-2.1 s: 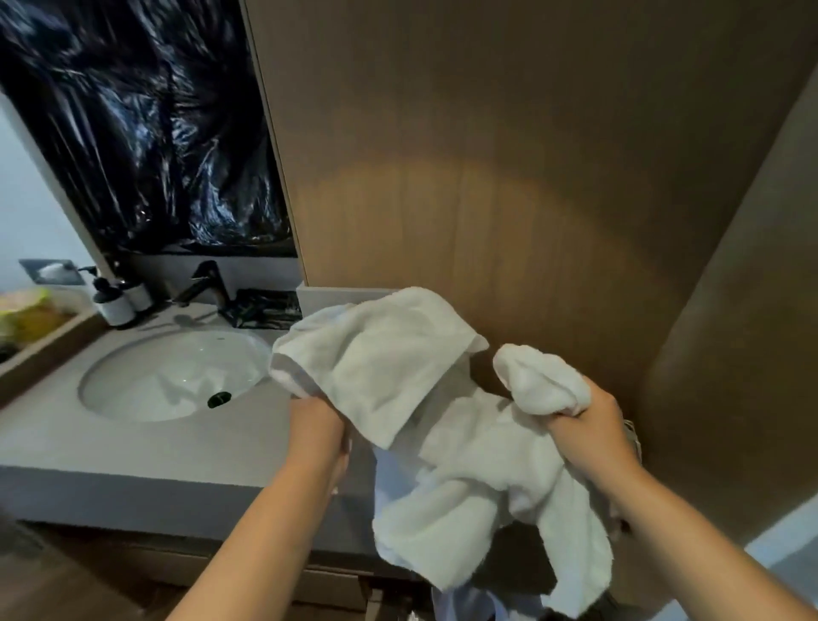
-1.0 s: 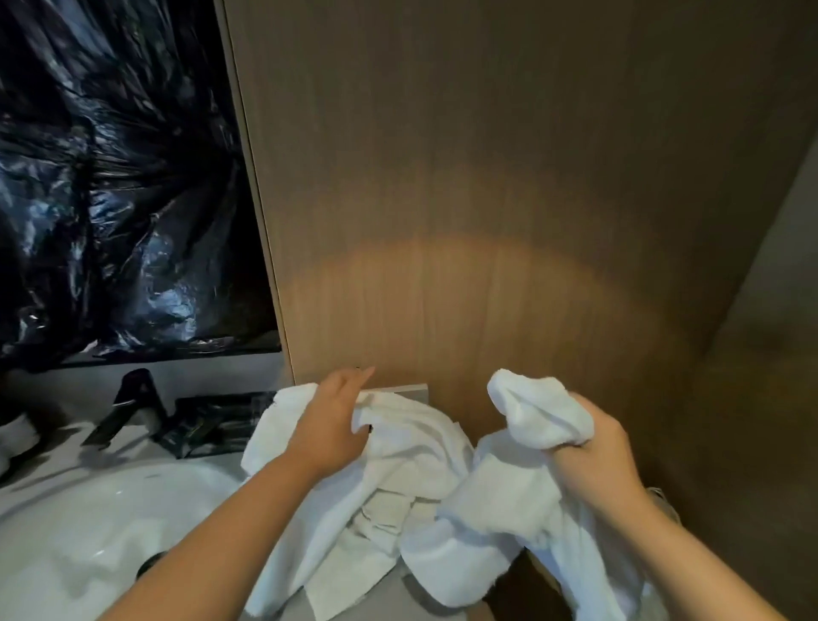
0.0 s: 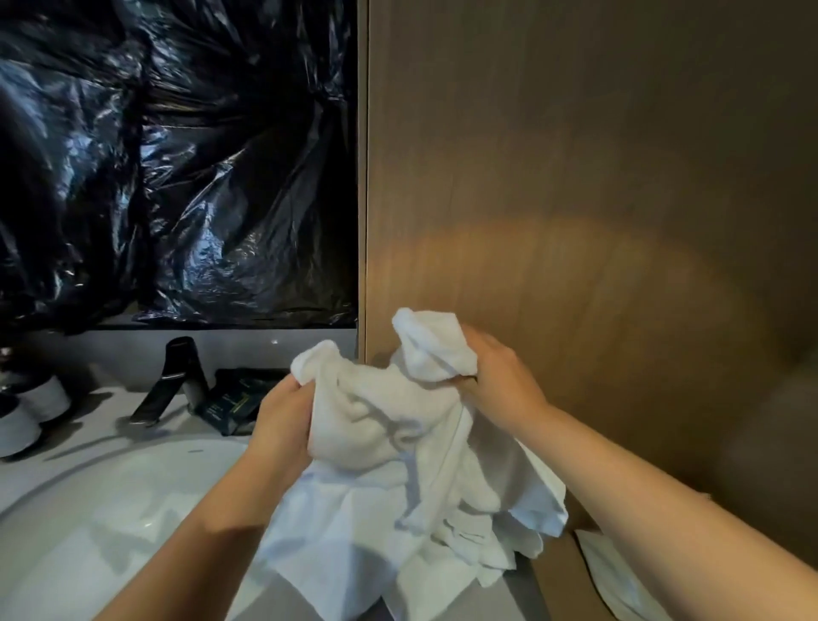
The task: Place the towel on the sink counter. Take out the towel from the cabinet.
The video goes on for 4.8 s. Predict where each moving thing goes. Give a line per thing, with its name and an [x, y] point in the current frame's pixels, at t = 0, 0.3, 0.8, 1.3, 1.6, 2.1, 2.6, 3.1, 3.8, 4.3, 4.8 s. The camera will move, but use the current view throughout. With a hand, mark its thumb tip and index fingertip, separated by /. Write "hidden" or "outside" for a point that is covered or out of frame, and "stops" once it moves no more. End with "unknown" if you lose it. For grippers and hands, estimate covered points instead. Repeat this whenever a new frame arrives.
bunch of white towels: [403, 448] [404, 456] [413, 485] [408, 482] [408, 482] [408, 482] [408, 482] [408, 482] [408, 482] hidden hidden
left hand: [334, 372]/[339, 375] [307, 372]/[313, 378] [389, 435]/[375, 407] [390, 452]/[376, 426] [391, 454]/[373, 422] [518, 556]/[478, 488] outside outside outside outside outside
right hand: [445, 372]/[445, 324] [474, 376]/[457, 310] [426, 493]/[408, 413] [418, 494]/[414, 424] [428, 497]/[420, 425] outside/[569, 530] outside outside outside outside outside

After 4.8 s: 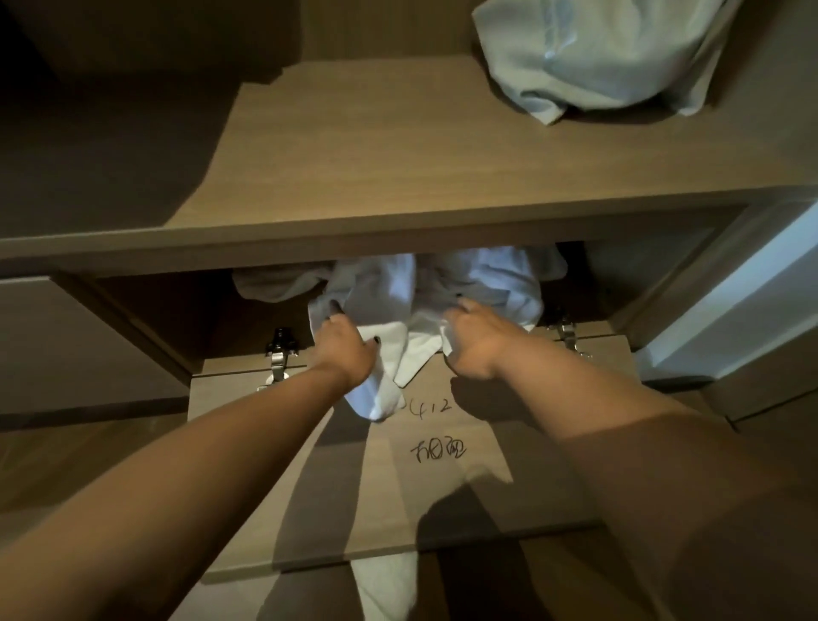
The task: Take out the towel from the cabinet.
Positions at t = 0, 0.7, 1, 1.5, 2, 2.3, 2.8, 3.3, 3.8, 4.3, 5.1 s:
bunch of white towels: [409, 314] [403, 347] [420, 367] [478, 411] [476, 412] [503, 441] [498, 452] [485, 440] [488, 384] [470, 396] [478, 423]
left hand: [371, 338]/[345, 327] [403, 368]/[414, 334] [401, 393]/[399, 304] [458, 357]/[468, 336] [461, 372]/[482, 342] [381, 311]/[381, 311] [383, 328]/[366, 281] [410, 342]/[411, 337] [435, 349]/[424, 377] [417, 315]/[385, 339] [421, 364]/[420, 371]
right hand: [452, 355]/[444, 313] [457, 334]/[443, 326] [434, 388]/[422, 385] [469, 382]/[479, 311] [491, 406]/[487, 373] [482, 418]/[494, 378] [461, 408]/[480, 369] [459, 427]/[480, 326] [482, 442]/[466, 411] [470, 482]/[441, 470] [511, 414]/[504, 372]

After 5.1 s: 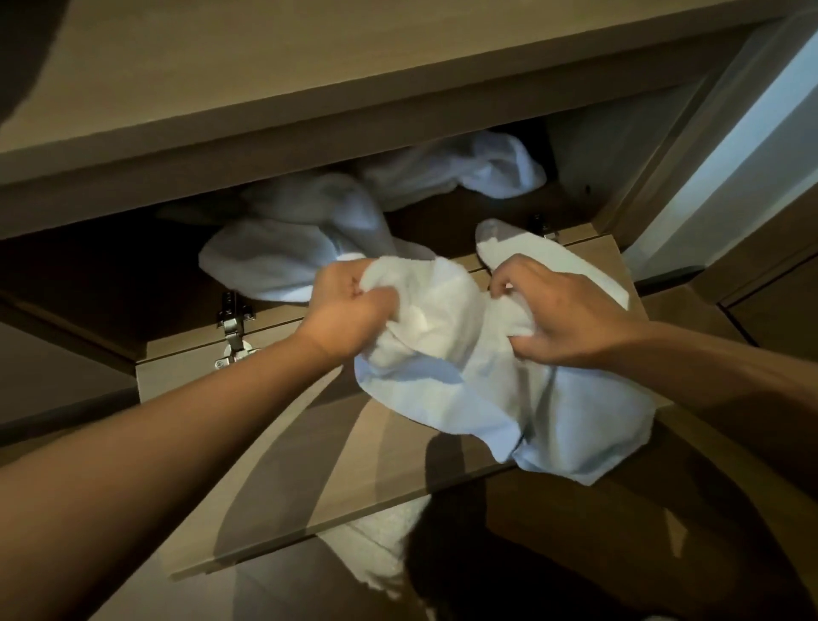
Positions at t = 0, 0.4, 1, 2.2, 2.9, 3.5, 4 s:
bunch of white towels: [467, 352] [449, 369] [443, 339] [458, 343] [464, 303] hidden hidden
left hand: [391, 297]/[390, 305] [394, 294]/[360, 277] [364, 263]/[361, 272] [414, 348]/[404, 284] [368, 332]/[291, 222] unknown
right hand: [501, 337]/[487, 292] [445, 335]/[436, 245] [475, 306]/[447, 260] [478, 348]/[496, 290] [505, 338]/[498, 214] unknown

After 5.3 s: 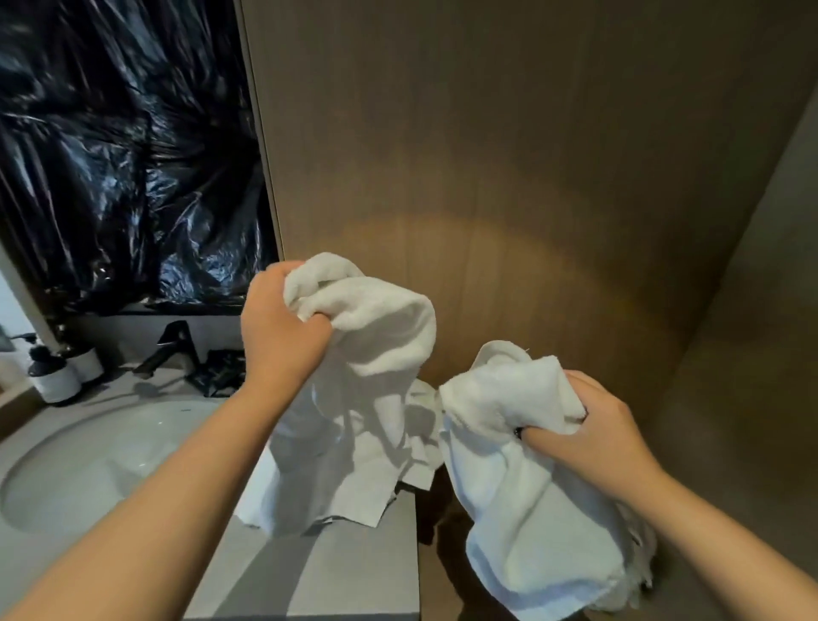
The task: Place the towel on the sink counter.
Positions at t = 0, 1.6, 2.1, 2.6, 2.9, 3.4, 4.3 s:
bunch of white towels: [441, 410] [277, 333] [337, 392] [311, 386] [332, 393] [341, 404] [341, 404]
left hand: [316, 309]/[325, 273] [207, 295]/[214, 282] unknown
right hand: [517, 430]/[531, 375] [313, 326]/[333, 299] [352, 392]/[377, 380] [354, 390]/[376, 376] [345, 400]/[359, 376] [361, 421]/[397, 379] outside/[580, 605]

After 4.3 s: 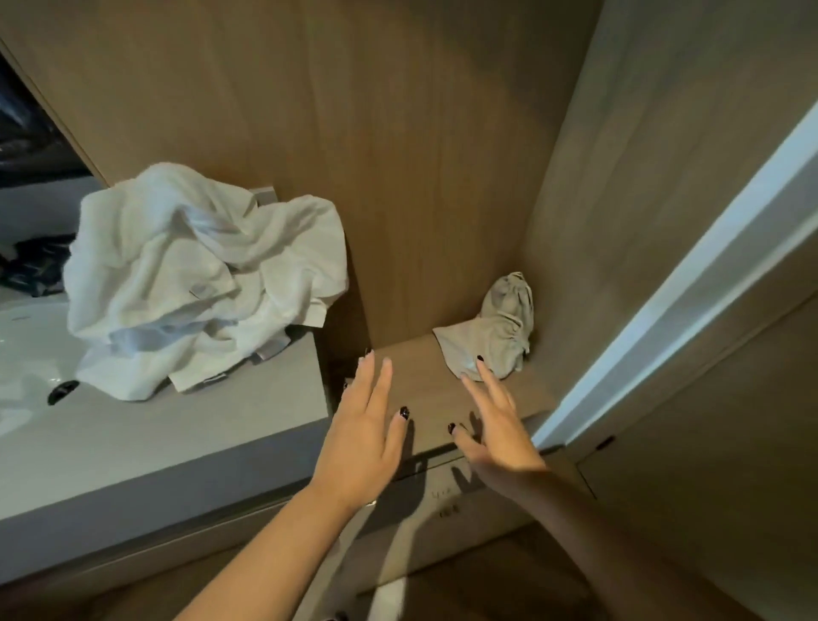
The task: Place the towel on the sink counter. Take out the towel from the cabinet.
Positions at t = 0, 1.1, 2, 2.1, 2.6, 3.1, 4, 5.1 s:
white hand towel: hidden hidden [427, 424] [427, 424] [428, 423] [425, 487] [451, 487] [439, 509]
wooden flap cabinet door: [441, 512] [441, 512] [441, 512] [441, 512] [441, 512] [441, 512] [407, 558] [407, 559]
left hand: [404, 405]/[386, 352] [434, 512]/[423, 483] [404, 460]/[396, 457] [409, 456]/[401, 447] [421, 431]/[419, 426] [428, 527]/[424, 520] [413, 576]/[424, 542] [406, 561]/[435, 552]
right hand: [451, 425]/[457, 368] [454, 506]/[463, 491] [438, 479]/[439, 458] [447, 484]/[447, 464] [463, 493]/[466, 470] [443, 503]/[433, 470] [463, 503]/[457, 486] [459, 528]/[446, 503]

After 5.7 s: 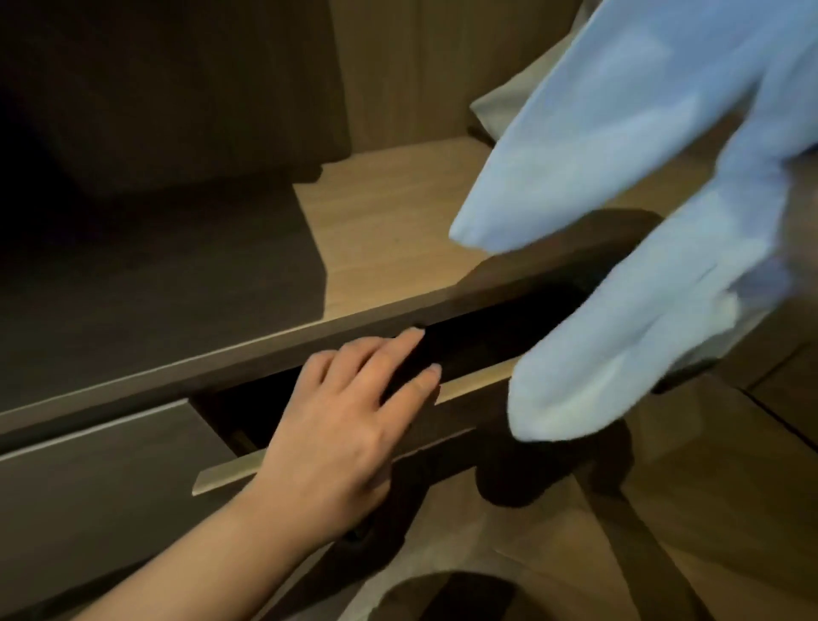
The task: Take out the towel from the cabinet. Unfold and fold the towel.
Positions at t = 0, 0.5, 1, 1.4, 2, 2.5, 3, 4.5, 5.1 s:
white hand towel: [530, 346] [505, 239] [481, 238] [512, 221] [512, 200] outside hidden hidden hidden
wooden flap cabinet door: [475, 437] [452, 379] [495, 360] [495, 360] [495, 360] hidden hidden hidden hidden

